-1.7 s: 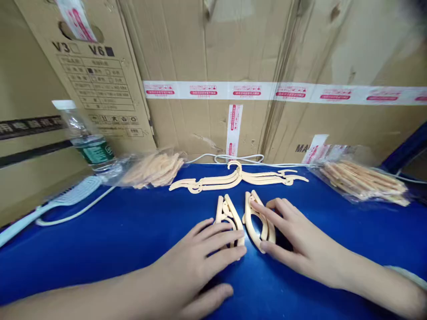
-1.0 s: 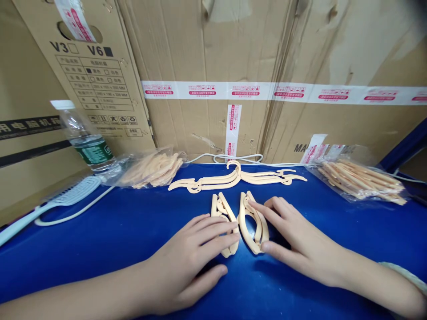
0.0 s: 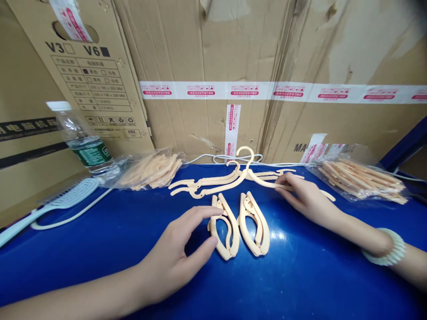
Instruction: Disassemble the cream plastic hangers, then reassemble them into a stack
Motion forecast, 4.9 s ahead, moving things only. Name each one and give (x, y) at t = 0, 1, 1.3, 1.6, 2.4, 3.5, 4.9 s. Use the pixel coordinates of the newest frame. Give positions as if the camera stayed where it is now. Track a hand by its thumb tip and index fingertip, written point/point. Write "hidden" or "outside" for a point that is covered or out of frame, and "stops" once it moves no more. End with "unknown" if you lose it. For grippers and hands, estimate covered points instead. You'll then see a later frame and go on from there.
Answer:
cream folding plastic hanger: (246, 173) (251, 178) (242, 191) (240, 191) (240, 184) (248, 202) (238, 240)
left hand: (215, 236)/(225, 215) (189, 191)/(185, 179) (199, 196)/(207, 198) (208, 208)/(210, 192) (202, 201)/(205, 215) (208, 204)/(206, 204) (220, 231)/(213, 203)
right hand: (278, 188)/(279, 190) (288, 195)/(278, 191) (282, 205)/(271, 200) (282, 207)/(271, 202) (289, 192)/(287, 189) (293, 190)/(289, 179) (276, 275)/(247, 237)

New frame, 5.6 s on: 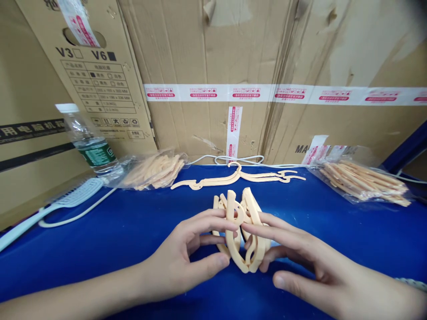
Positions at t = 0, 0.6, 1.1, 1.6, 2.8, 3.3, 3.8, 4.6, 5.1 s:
cream folding plastic hanger: (222, 224) (222, 224) (222, 224) (222, 224) (223, 223) (220, 216) (218, 210) stops
cream folding plastic hanger: (254, 224) (254, 224) (254, 224) (254, 224) (251, 226) (248, 219) (243, 211) stops
cream folding plastic hanger: (244, 231) (247, 236) (252, 231) (280, 200) (271, 212) (266, 206) stops
left hand: (231, 255)/(245, 230) (230, 252)/(244, 229) (228, 261)/(243, 233) (222, 247)/(235, 217) (236, 310)/(248, 243) (230, 295)/(245, 235) (226, 273)/(240, 224) (211, 209)/(215, 193) (211, 207)/(214, 195)
right hand: (279, 283)/(251, 229) (284, 296)/(251, 230) (283, 293)/(249, 233) (285, 204)/(267, 190) (266, 283)/(244, 226) (258, 265)/(240, 216) (263, 267)/(248, 216) (275, 195)/(269, 193) (281, 196)/(273, 192)

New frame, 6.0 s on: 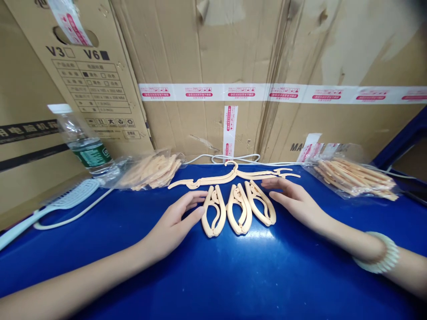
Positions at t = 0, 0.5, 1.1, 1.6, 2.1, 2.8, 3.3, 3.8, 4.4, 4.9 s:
cream folding plastic hanger: (236, 173) (236, 173) (235, 172) (241, 162) (263, 147) (240, 191) (235, 190) (230, 180) (234, 190) (226, 179)
left hand: (208, 206)/(212, 196) (207, 206)/(213, 196) (207, 207)/(214, 198) (206, 206)/(211, 197) (202, 201)/(204, 190) (197, 198)/(205, 197) (204, 213)/(208, 200) (202, 208)/(204, 202) (204, 210)/(207, 205) (203, 204)/(205, 200)
right hand: (270, 192)/(262, 184) (255, 180)/(246, 175) (254, 178)/(252, 180) (260, 173)/(261, 172) (282, 166)/(277, 162) (269, 207)/(258, 201) (273, 208)/(259, 201) (295, 189)/(275, 183) (307, 183)/(282, 175) (276, 196)/(269, 179)

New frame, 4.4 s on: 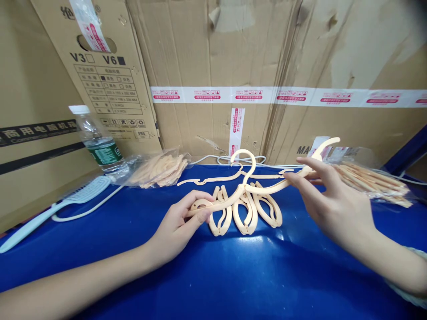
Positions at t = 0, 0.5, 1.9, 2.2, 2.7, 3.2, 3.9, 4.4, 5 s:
cream folding plastic hanger: (244, 188) (237, 178) (237, 229) (238, 224) (242, 224) (244, 226) (259, 243) (303, 203) (296, 216)
left hand: (211, 208)/(213, 204) (210, 202)/(212, 199) (225, 220)/(224, 218) (224, 222)/(213, 214) (231, 241)/(240, 223) (230, 233)/(236, 216) (235, 255)/(248, 235) (226, 239)/(235, 227) (220, 237)/(233, 226)
right hand: (314, 185)/(289, 176) (283, 197)/(276, 180) (259, 244)/(241, 230) (260, 242)/(242, 219) (265, 263)/(243, 223) (268, 268)/(247, 228) (274, 253)/(250, 229) (289, 185)/(280, 177) (280, 208)/(276, 188)

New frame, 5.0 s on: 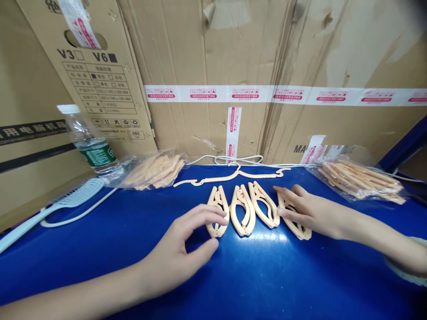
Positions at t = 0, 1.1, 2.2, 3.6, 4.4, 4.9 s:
cream folding plastic hanger: (217, 212) (214, 206) (212, 208) stops
cream folding plastic hanger: (242, 211) (238, 205) stops
cream folding plastic hanger: (264, 204) (258, 200) stops
cream folding plastic hanger: (294, 215) (282, 205) stops
cream folding plastic hanger: (238, 172) (238, 172) (238, 172) (238, 172) (238, 171) (243, 163)
left hand: (217, 240)/(230, 228) (229, 275)/(241, 232) (206, 213)/(212, 198) stops
right hand: (277, 208)/(273, 188) (260, 254)/(250, 206) (277, 186)/(273, 185) (263, 170)/(256, 168) (252, 176)/(250, 177) (263, 167)/(262, 168)

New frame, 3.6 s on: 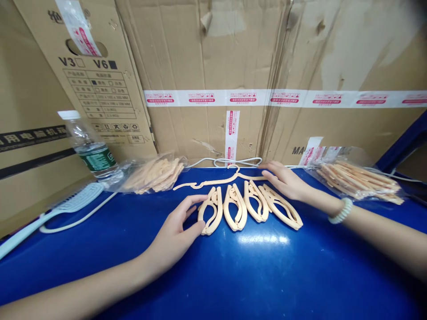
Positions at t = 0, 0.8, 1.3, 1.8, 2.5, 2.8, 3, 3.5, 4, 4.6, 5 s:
cream folding plastic hanger: (238, 174) (237, 173) (242, 166) (254, 186) (243, 199) (239, 191) (237, 188) (239, 193) (234, 189) (237, 190) (247, 230)
left hand: (208, 220)/(211, 199) (209, 220)/(212, 202) (207, 217)/(210, 201) (200, 203)/(192, 186) (212, 226)/(224, 219) (212, 217)/(219, 212) (209, 211)/(210, 206) (209, 212)/(209, 208) (208, 209)/(208, 205) (209, 210)/(205, 206) (214, 216)/(210, 204)
right hand: (262, 172)/(255, 170) (251, 179)/(249, 179) (262, 169)/(261, 170) (282, 202)/(282, 200) (287, 222)/(266, 209) (287, 213)/(271, 203) (300, 204)/(282, 197) (300, 200)/(284, 193) (287, 204)/(277, 199) (278, 203)/(268, 193) (286, 194)/(282, 182)

